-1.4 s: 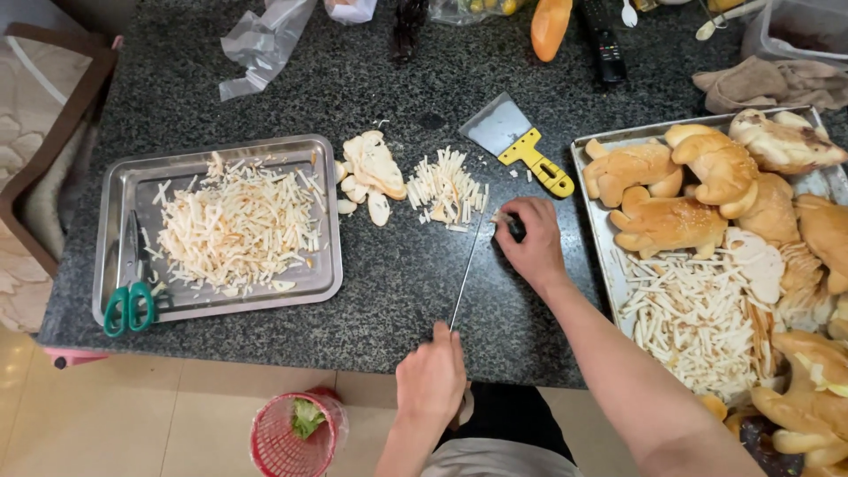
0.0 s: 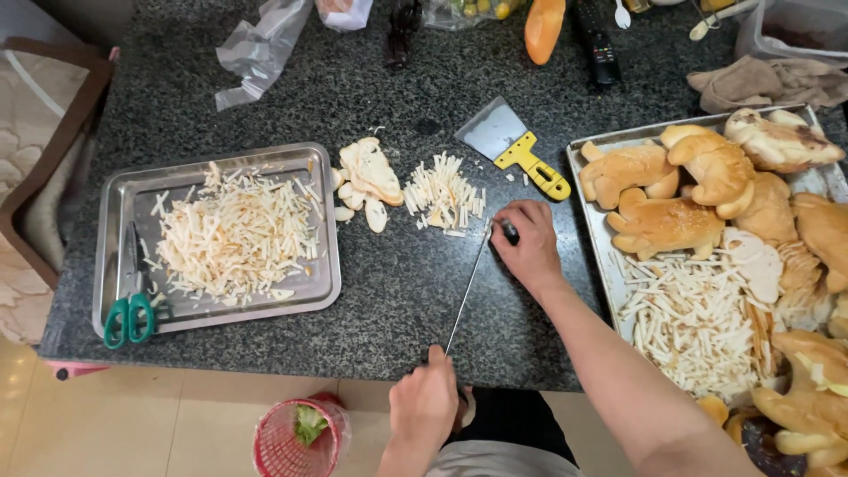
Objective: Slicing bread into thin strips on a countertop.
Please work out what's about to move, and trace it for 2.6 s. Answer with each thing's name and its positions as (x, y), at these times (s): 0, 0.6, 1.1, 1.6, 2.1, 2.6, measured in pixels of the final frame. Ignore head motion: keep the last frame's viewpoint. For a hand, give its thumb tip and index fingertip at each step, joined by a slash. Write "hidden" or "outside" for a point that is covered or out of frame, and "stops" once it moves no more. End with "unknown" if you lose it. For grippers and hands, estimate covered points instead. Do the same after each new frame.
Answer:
kitchen knife: (466, 290) (477, 273) (467, 284) (479, 267) (484, 268) (458, 275)
left hand: (446, 367)/(434, 369) (459, 340)/(449, 347) (446, 354)/(435, 356) (459, 335)/(447, 338) (466, 334)/(457, 342) (442, 341)/(430, 340)

